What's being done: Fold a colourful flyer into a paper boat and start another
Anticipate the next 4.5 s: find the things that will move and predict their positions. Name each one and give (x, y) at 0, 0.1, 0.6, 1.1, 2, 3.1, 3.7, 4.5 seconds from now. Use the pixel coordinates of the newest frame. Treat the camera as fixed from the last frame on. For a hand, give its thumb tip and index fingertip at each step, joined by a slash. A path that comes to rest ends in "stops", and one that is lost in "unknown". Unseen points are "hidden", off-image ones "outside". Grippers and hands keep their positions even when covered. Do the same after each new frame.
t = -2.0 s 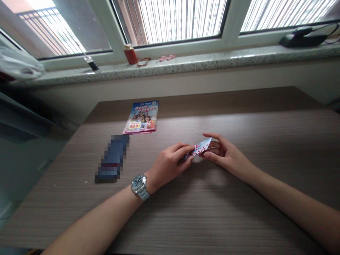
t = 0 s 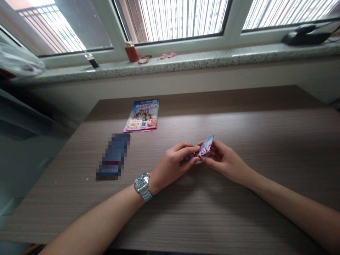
left hand: (197, 160)/(201, 150) (197, 160)/(201, 150) (197, 159)/(201, 150) (197, 159)/(201, 150) (193, 160)/(197, 149) (192, 162)/(198, 142) (191, 158)/(192, 156) (191, 159)/(194, 156)

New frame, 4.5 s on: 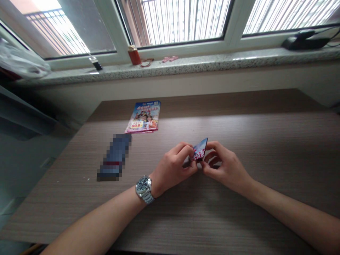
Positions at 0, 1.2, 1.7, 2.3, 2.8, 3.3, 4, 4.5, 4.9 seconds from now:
colourful paper boat: (199, 152) (192, 151) (192, 149) (227, 116) stops
colourful flyer with white back: (144, 116) (144, 116) (144, 116) (144, 116) (144, 116) (144, 116) (144, 116) (143, 117) (153, 120)
left hand: (192, 161)/(194, 158) (185, 154)/(180, 129) (183, 148)/(183, 135) (184, 153)/(187, 148) (184, 154)/(187, 149) (183, 154)/(187, 150) (181, 150)/(184, 146) (167, 137)/(163, 125) (170, 141)/(170, 130)
right hand: (203, 164)/(202, 152) (205, 159)/(204, 154) (210, 155)/(207, 154) (237, 124)/(237, 123) (235, 123)/(234, 122) (236, 123)/(236, 117) (211, 147)/(207, 147) stops

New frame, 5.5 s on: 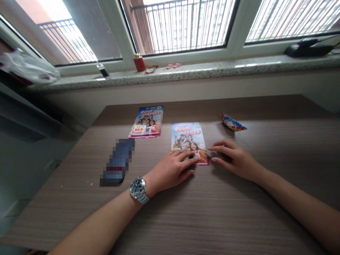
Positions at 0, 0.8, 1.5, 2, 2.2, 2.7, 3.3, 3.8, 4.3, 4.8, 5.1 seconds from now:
colourful flyer with white back: (189, 142) (194, 148) (193, 149) (193, 148) (193, 148) (194, 155) (195, 159) (200, 161) (200, 164) stops
left hand: (193, 172)/(201, 160) (191, 173)/(198, 160) (193, 179)/(198, 160) (189, 169)/(197, 163) (191, 167)/(197, 164) (191, 165)/(198, 161) (189, 160)/(188, 144) (191, 164)/(191, 147) (192, 164)/(192, 149) (192, 162)/(190, 148) (191, 160)/(189, 149)
right hand: (215, 159)/(208, 151) (214, 170)/(203, 158) (213, 170)/(204, 160) (214, 174)/(204, 160) (214, 174)/(207, 161) (216, 170)/(211, 166) (210, 163)/(209, 157) (211, 158)/(208, 149) (209, 162)/(208, 150) (208, 161)/(210, 152) (208, 159)/(210, 152)

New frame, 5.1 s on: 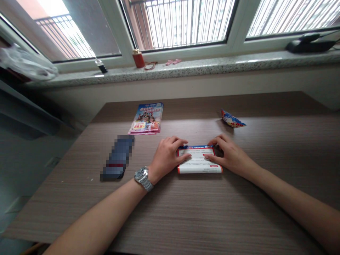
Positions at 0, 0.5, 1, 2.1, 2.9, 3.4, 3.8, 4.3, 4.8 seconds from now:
right hand: (207, 155)/(209, 148) (208, 154)/(210, 149) (207, 153)/(210, 149) (207, 153)/(209, 149) (207, 153)/(209, 149) (207, 153)/(209, 149) (206, 153)/(209, 149) (206, 153)/(209, 149) (207, 154)/(200, 149)

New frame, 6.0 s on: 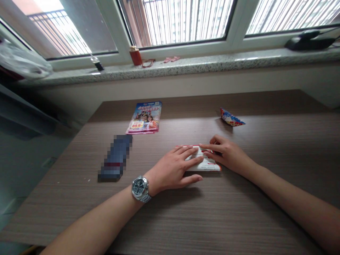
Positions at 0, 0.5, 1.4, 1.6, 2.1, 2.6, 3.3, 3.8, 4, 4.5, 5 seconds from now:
left hand: (202, 180)/(205, 159) (202, 180)/(205, 160) (200, 177)/(204, 159) (197, 173)/(204, 160) (197, 175)/(204, 159) unknown
right hand: (206, 153)/(199, 148) (208, 149)/(209, 148) (208, 149)/(210, 148) (209, 149)/(209, 147) (206, 164)/(199, 149) (206, 164)/(200, 150) (204, 167)/(199, 150) (203, 168)/(198, 150) (203, 168)/(198, 149) (204, 168)/(199, 150) (203, 169)/(198, 154)

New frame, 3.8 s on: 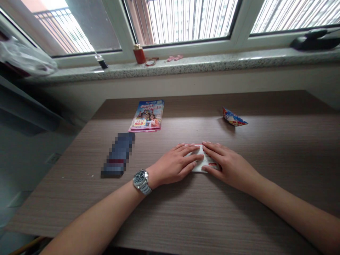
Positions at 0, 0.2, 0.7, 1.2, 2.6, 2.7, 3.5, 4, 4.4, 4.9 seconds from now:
left hand: (196, 166)/(206, 159) (190, 153)/(195, 145) (184, 147)/(182, 144) (184, 147)/(181, 144) (183, 147)/(181, 144) (183, 147)/(181, 144) (193, 154)/(194, 148) (193, 172)/(200, 148) (183, 173)/(190, 145) (182, 172)/(192, 150)
right hand: (205, 166)/(200, 148) (205, 166)/(200, 148) (206, 167)/(201, 148) (205, 167)/(200, 152) (205, 167)/(199, 153) (205, 167)/(199, 153) (205, 167)/(199, 153) (206, 167)/(199, 153) (207, 168)/(199, 153) (215, 169)/(202, 153)

